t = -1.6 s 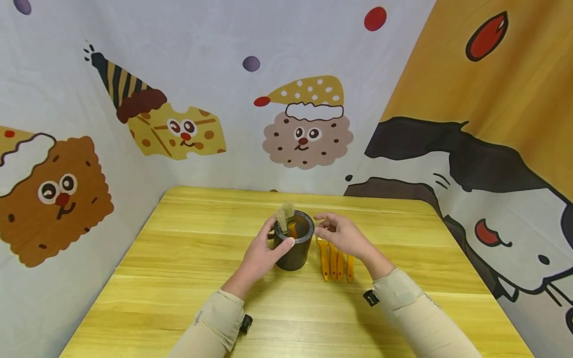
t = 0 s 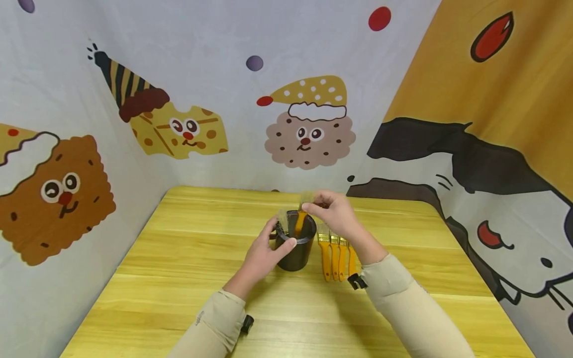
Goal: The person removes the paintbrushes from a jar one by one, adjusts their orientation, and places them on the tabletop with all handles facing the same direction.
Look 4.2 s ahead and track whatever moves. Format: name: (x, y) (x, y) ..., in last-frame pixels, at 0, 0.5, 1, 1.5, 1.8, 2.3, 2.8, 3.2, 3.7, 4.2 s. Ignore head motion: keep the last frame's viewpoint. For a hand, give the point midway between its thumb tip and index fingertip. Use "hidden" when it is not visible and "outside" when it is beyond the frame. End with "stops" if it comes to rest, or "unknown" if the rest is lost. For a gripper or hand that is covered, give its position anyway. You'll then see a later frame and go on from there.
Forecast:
narrow paintbrush with orange handle: (303, 213) (356, 194) (368, 229) (364, 251) (363, 251) stops
right hand: (309, 209) (366, 184) (375, 217) (366, 234) stops

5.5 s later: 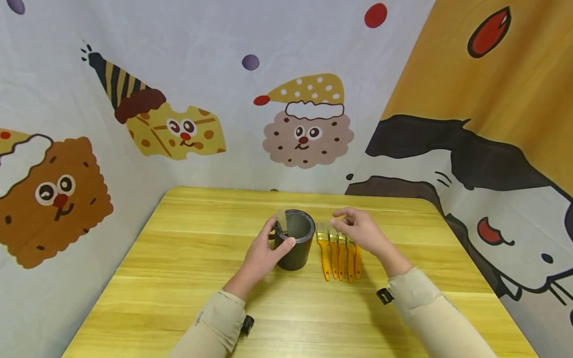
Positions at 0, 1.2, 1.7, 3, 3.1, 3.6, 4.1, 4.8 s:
wider paintbrush with orange handle: (283, 227) (283, 227) (283, 227) (283, 227) (283, 227) (283, 227) (283, 221) (315, 206)
right hand: (333, 220) (328, 230) (329, 231) (318, 226) (314, 223) (291, 219) (283, 222) (323, 192)

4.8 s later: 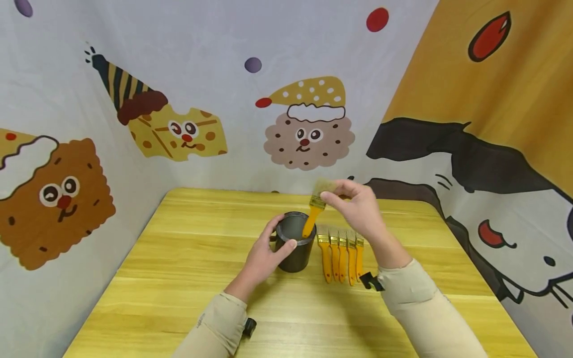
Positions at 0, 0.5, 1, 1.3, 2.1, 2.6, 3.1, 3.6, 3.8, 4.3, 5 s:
wider paintbrush with orange handle: (316, 208) (373, 222) (376, 250) (373, 253) stops
right hand: (324, 194) (382, 205) (383, 225) (378, 229) (381, 239) stops

